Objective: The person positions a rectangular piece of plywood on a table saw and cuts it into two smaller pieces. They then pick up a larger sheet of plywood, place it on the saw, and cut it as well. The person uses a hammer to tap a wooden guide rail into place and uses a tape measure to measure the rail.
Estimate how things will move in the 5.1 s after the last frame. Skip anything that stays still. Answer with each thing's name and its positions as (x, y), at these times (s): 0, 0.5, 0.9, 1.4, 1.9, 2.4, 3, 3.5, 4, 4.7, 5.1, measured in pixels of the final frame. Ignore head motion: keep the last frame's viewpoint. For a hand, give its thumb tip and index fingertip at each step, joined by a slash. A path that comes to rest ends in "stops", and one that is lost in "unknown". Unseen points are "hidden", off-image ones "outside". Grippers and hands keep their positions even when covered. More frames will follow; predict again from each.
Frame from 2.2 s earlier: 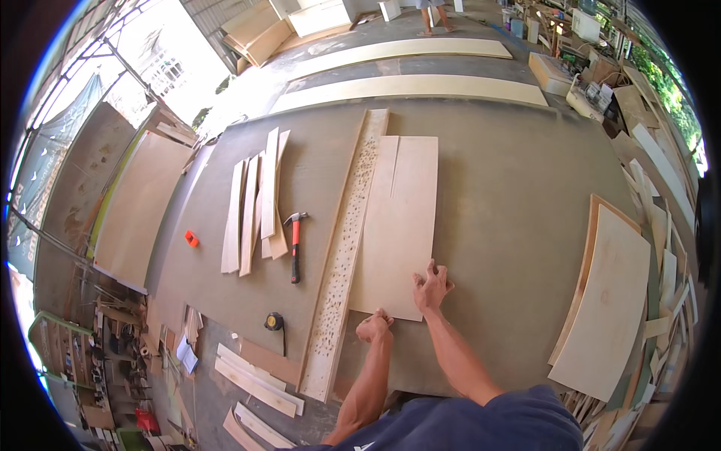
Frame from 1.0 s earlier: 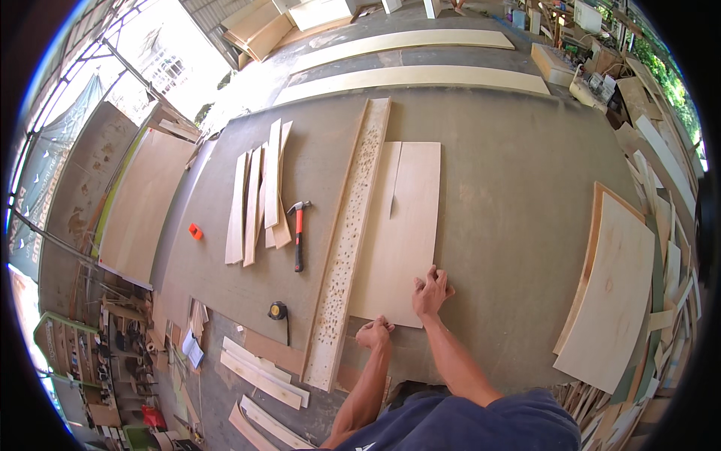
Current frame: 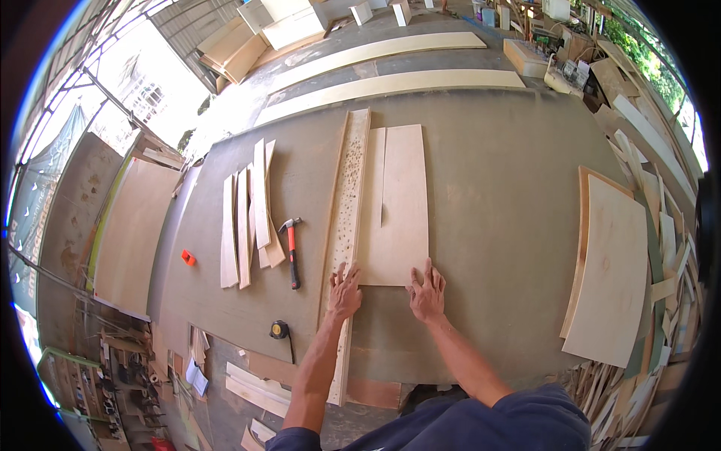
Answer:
light plywood panel: (395, 205) (396, 190) (398, 172) (407, 160) (422, 146) (422, 143) (437, 168) (436, 272) (379, 369) (374, 353) (375, 339)
light plywood strip: hidden hidden hidden (373, 166) (374, 140) (350, 137) (258, 207) stops
left hand: (358, 292)/(357, 269) (358, 271)/(359, 249) (361, 248)/(361, 228) (361, 232)/(362, 214) (375, 180)/(365, 171) (341, 155)/(334, 164) (272, 276)/(261, 271) (408, 361)/(391, 354) outside/(331, 447) (348, 440)/(346, 440) (356, 431)/(356, 434)
right hand: (410, 287)/(415, 270) (410, 268)/(413, 250) (411, 243)/(414, 226) (414, 227)/(418, 211) (421, 202)/(446, 182) (419, 204)/(446, 178) (434, 242)/(465, 210) (426, 359)/(437, 344) (413, 332)/(418, 316) (393, 332)/(396, 323) (398, 310)/(402, 311)

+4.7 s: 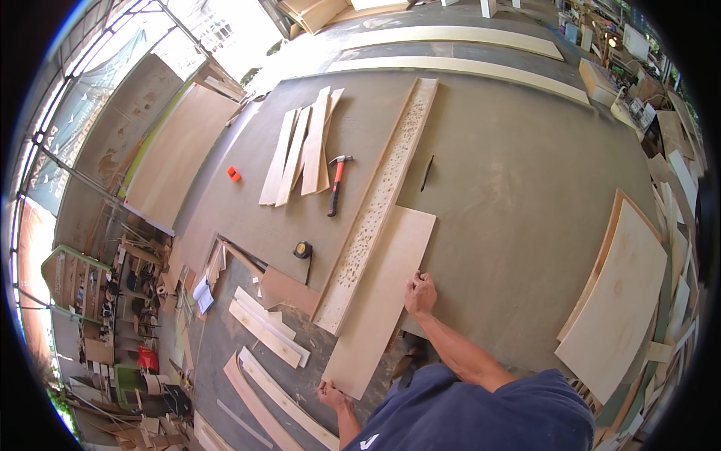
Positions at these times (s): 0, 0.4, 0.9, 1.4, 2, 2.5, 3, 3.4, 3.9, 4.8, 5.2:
light plywood panel: (383, 299) (387, 287) (392, 274) (407, 234) (413, 225) (421, 196) (424, 185) (426, 183) (432, 161) (460, 131) (466, 127)
light plywood strip: hidden hidden hidden hidden hidden hidden hidden hidden hidden (433, 127) (436, 110)
left hand: (327, 381)/(326, 381) (339, 373)/(337, 377) (345, 357)/(345, 359) (367, 308)/(367, 314) (373, 298)/(371, 304) (389, 261)/(386, 266) (390, 253)/(387, 257) (381, 254)/(390, 230) (393, 224)/(400, 200) (408, 179)/(414, 161) (431, 143)/(422, 133)
right hand: (407, 282)/(412, 275) (417, 264)/(420, 265) (425, 242)/(428, 247) (439, 198)/(443, 199) (428, 236)/(431, 238) (440, 202)/(443, 204) (414, 254)/(425, 236) (414, 261)/(422, 243) (427, 227)/(434, 210) (458, 179)/(465, 168) (456, 168)/(476, 158)

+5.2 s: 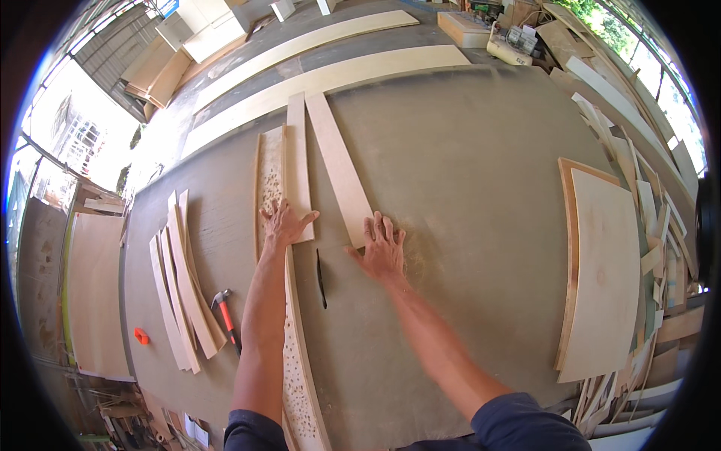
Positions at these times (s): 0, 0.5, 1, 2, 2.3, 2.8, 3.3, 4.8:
light plywood panel: (341, 169) (343, 168) (363, 190) (193, 287) stops
light plywood strip: (297, 167) (249, 179) (203, 277) stops
orange-brown plywood sheet: (572, 259) (572, 259) (572, 259) (572, 259) (572, 259) (572, 259) hidden (519, 396)
pale plywood sheet with knot marks: (605, 274) (605, 274) (605, 274) (605, 274) (605, 274) (598, 279) (591, 277) (600, 279)
left hand: (308, 222)/(292, 210) (241, 226)/(237, 233) (246, 423)/(235, 419) outside/(345, 446) (474, 395)/(469, 385) (536, 334)/(528, 335) (526, 350)/(502, 338) outside/(423, 447)
right hand: (352, 247)/(371, 218) (360, 243)/(378, 217) (386, 289)/(390, 281) (552, 365)/(556, 359) (608, 353)/(622, 348) (606, 327)/(619, 325) (597, 327)/(608, 324) (583, 306)/(575, 304)

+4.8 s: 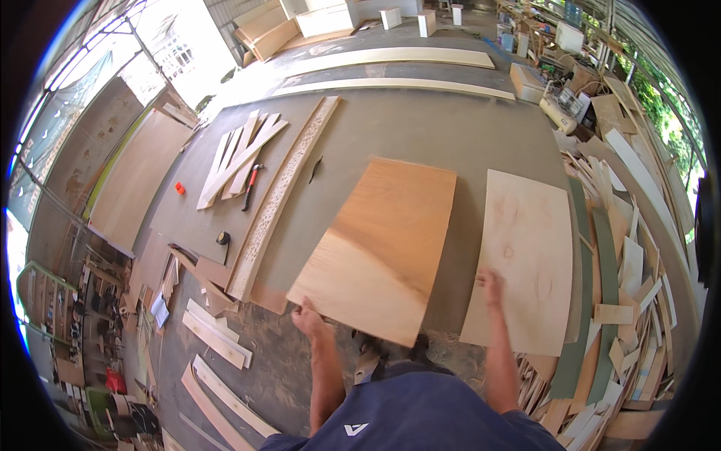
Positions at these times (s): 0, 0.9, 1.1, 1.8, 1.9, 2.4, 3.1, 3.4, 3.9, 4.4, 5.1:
orange-brown plywood sheet: (381, 248) (282, 308) (283, 297) (298, 261) (299, 258) (303, 244) (320, 205) (328, 191) (335, 178) (324, 169) (339, 145)
left hand: (308, 292)/(310, 294) (233, 374)/(237, 372) (244, 365)/(243, 361) (280, 337)/(281, 344) (278, 331)/(281, 339) (279, 317)/(283, 328) (294, 272)/(296, 282) (300, 253)/(302, 263) (310, 234)/(311, 245) (286, 237)/(284, 223) (296, 208)/(301, 192)
right hand: (495, 268)/(491, 270) (341, 290)/(353, 277) (334, 284)/(353, 271) (352, 239)/(374, 230) (353, 235)/(374, 227) (357, 225)/(378, 217) (369, 186)/(387, 179) (375, 172)/(392, 165) (370, 173)/(387, 162) (323, 245)/(330, 232) (338, 208)/(342, 197)

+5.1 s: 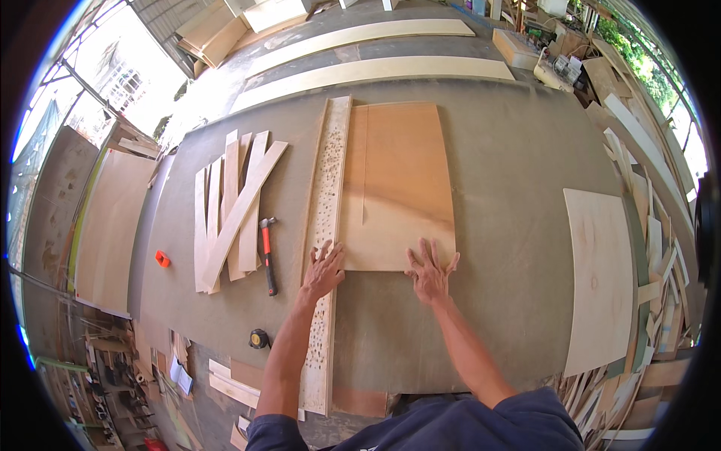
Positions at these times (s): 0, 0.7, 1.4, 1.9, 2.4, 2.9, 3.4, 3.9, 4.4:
orange-brown plywood sheet: (398, 186) (401, 155) (431, 141) (430, 140) (426, 141) (447, 192) (442, 266) (399, 366) (374, 408)
orange-brown plywood strip: hidden hidden (360, 130) (316, 124) (284, 206) stops
left hand: (341, 274)/(342, 251) (344, 234)/(344, 214) (358, 177)/(345, 165) (296, 161)/(287, 163) (269, 291)/(260, 282) (423, 311)/(399, 301) (392, 343)/(387, 338) (331, 432)/(318, 426) outside
right hand: (408, 270)/(409, 253) (408, 228)/(408, 211) (438, 201)/(452, 180) (440, 195)/(454, 177) (437, 166)/(462, 154) (464, 235)/(493, 218) (460, 333)/(489, 312) (423, 422)/(429, 412) (414, 427)/(424, 417)

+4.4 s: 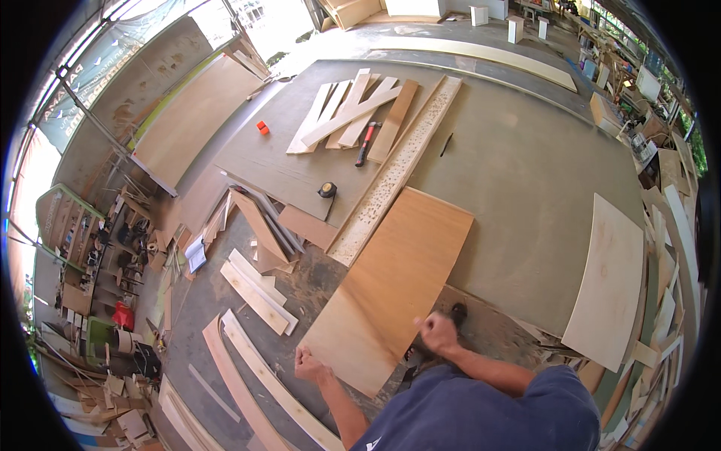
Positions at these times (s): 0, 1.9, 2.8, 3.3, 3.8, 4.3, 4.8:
orange-brown plywood sheet: (390, 290) (427, 224) (441, 188) (451, 171) (459, 153) (465, 145) (466, 144)
left hand: (303, 347)/(297, 345) (368, 298)/(369, 303) (395, 253)/(396, 257) (408, 230)/(409, 234) (424, 202)/(424, 205) (428, 198)/(427, 202) (407, 187)/(417, 171)
right hand: (416, 325)/(427, 323) (462, 207)/(479, 205) (478, 172)/(490, 173) (484, 156)/(496, 156) (488, 139)/(501, 139) (451, 207)/(466, 194) (454, 201)/(463, 191)

